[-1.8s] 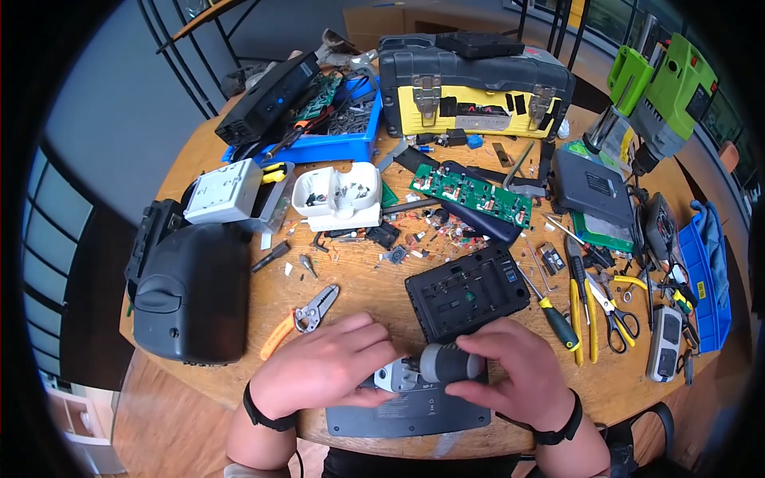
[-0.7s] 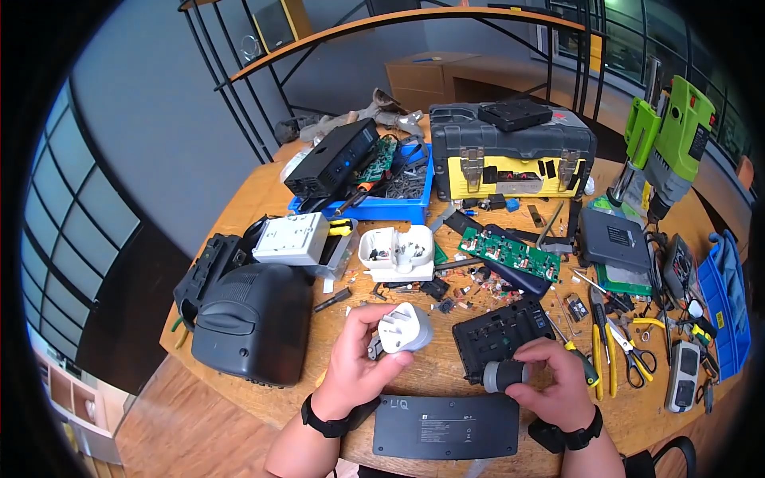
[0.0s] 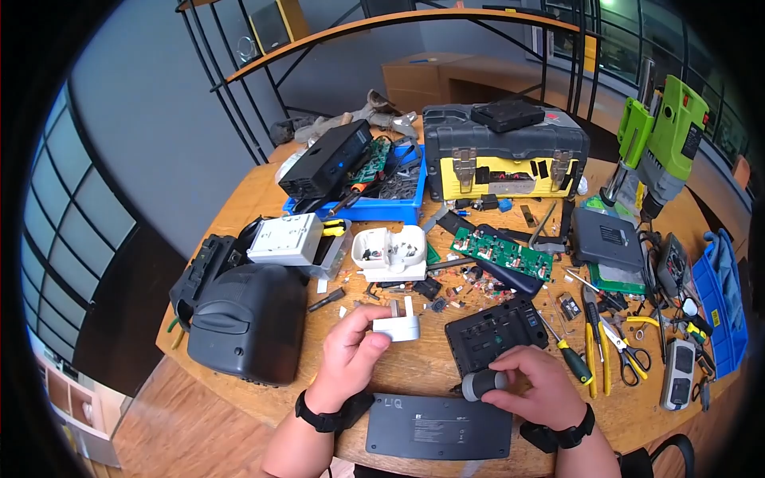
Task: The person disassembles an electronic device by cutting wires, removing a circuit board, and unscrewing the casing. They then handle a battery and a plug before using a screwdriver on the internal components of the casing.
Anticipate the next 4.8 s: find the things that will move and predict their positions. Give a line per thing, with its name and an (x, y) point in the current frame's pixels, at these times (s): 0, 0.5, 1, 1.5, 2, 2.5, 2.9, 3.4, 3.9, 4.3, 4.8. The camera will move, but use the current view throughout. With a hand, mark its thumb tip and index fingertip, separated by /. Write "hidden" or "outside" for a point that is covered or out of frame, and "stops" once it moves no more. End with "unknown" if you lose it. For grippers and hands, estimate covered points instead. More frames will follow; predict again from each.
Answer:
white three-pin plug adapter: (397, 325) (401, 332) (395, 322) (391, 319) (388, 314) (392, 310) (392, 303) (394, 308) (390, 318) (396, 326) (398, 322)
grey and black electric screwdriver: (482, 384) (478, 387) (469, 389) (445, 385) (439, 383) (433, 384) (441, 382) stops
left hand: (387, 336)/(391, 315) (395, 342)/(392, 323) (398, 342)/(386, 304) (390, 334)/(377, 301) (383, 324)/(377, 300) (387, 318)/(380, 303) (391, 310)/(383, 295) (391, 312)/(385, 298) (387, 329)/(380, 307) (394, 341)/(387, 317) (391, 337)/(391, 310)
right hand: (481, 400)/(495, 368) (478, 403)/(487, 371) (476, 405)/(477, 378) (460, 408)/(459, 385) (453, 404)/(455, 384) (450, 399)/(451, 380) (592, 355)/(593, 346) (632, 384)/(638, 375) (628, 373)/(637, 356) (629, 370)/(635, 351) (642, 367)/(648, 346)

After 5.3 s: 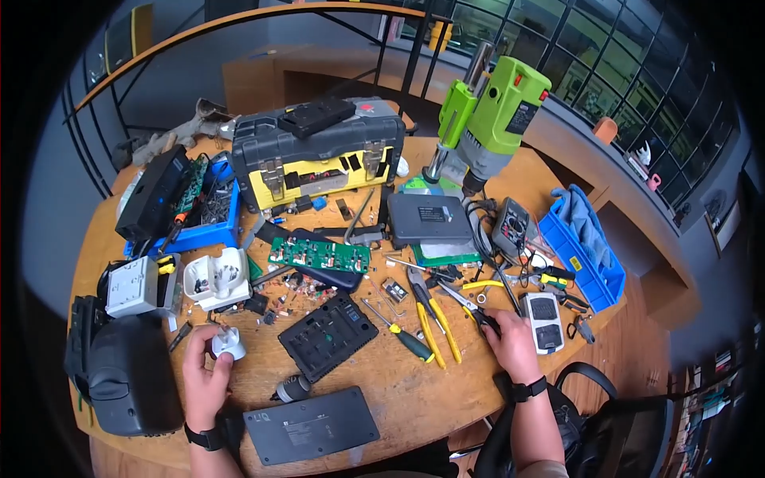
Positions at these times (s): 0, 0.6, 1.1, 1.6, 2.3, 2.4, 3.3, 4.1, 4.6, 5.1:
white three-pin plug adapter: (228, 345) (224, 338) (243, 345) (247, 352) stops
small metal screwdriver bit: hidden hidden hidden hidden (431, 391) (430, 403) (402, 411) (379, 354) (364, 312) (372, 310)
left hand: (226, 357)/(220, 333) (223, 346)/(218, 324) (246, 359)/(238, 337) (247, 369)/(240, 345) (253, 370)/(242, 339) (249, 362)/(234, 332) (294, 472)/(241, 408) (289, 460)/(249, 418) stops
right hand: (487, 330)/(488, 317) (486, 323)/(487, 313) (391, 305)/(388, 297) (394, 303)/(394, 298) (423, 395)/(426, 392) (423, 407)/(426, 405) (406, 413)/(402, 410) (385, 339)/(385, 333) (369, 314)/(368, 308) (377, 311)/(374, 303)

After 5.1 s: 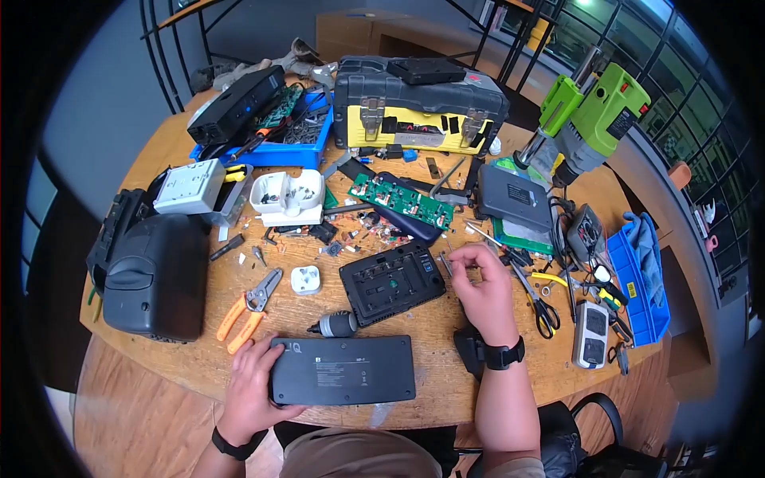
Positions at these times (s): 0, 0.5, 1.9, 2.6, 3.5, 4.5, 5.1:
open black plastic casing: (392, 282) (392, 282) (401, 285) (409, 288) stops
left hand: (304, 405)/(280, 348) (299, 410)/(277, 352) (367, 328)/(374, 257) (370, 322)/(395, 257) stops
right hand: (454, 267)/(454, 257) (454, 265)/(454, 258) (443, 268)/(443, 261) (456, 259)/(460, 253) (464, 257)/(462, 251) stops

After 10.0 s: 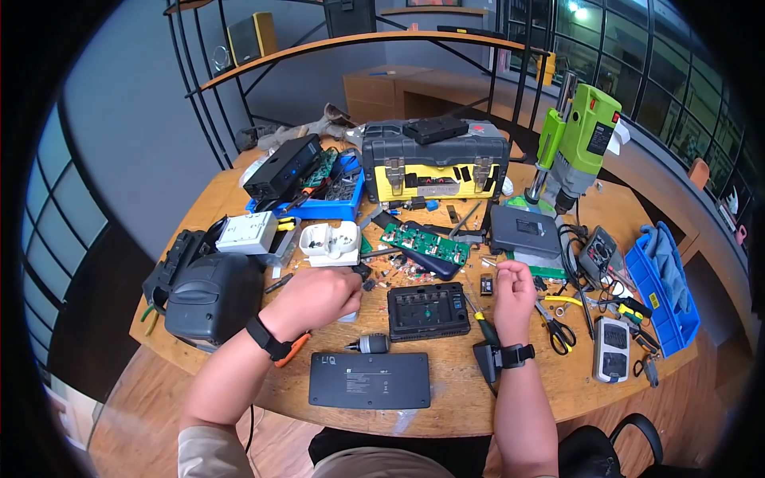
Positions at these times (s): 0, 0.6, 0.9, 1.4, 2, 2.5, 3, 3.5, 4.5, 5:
left hand: (354, 296)/(345, 293) (377, 285)/(372, 280) (379, 281)/(374, 275) (375, 280)/(373, 275) (376, 280)/(372, 275) (379, 280)/(375, 276) (390, 275)/(393, 268) (389, 281)/(381, 275) (375, 326)/(362, 330) (295, 387)/(296, 393)

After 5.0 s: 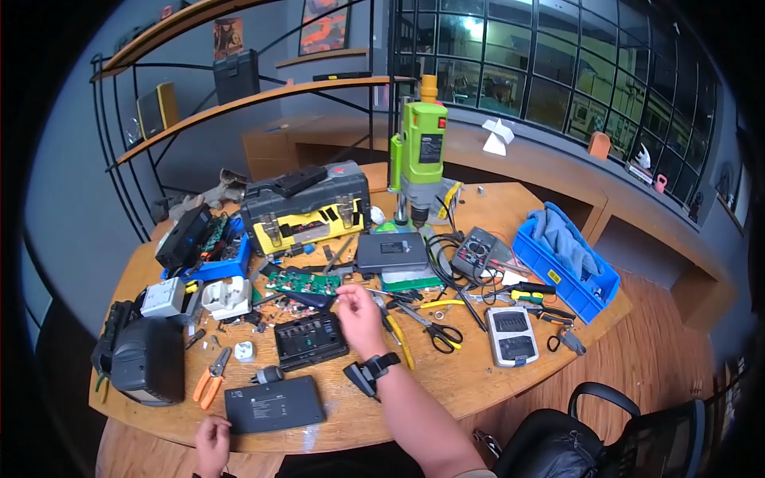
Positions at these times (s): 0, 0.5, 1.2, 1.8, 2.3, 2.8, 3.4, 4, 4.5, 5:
left hand: (220, 423)/(223, 428) (225, 431)/(227, 434) (225, 431)/(227, 431) (233, 436)/(233, 438) (244, 450)/(245, 449) unknown
right hand: (339, 297)/(338, 292) (362, 294)/(364, 288) (332, 328)/(333, 319) (339, 327)/(339, 305) (322, 312)/(318, 302) unknown

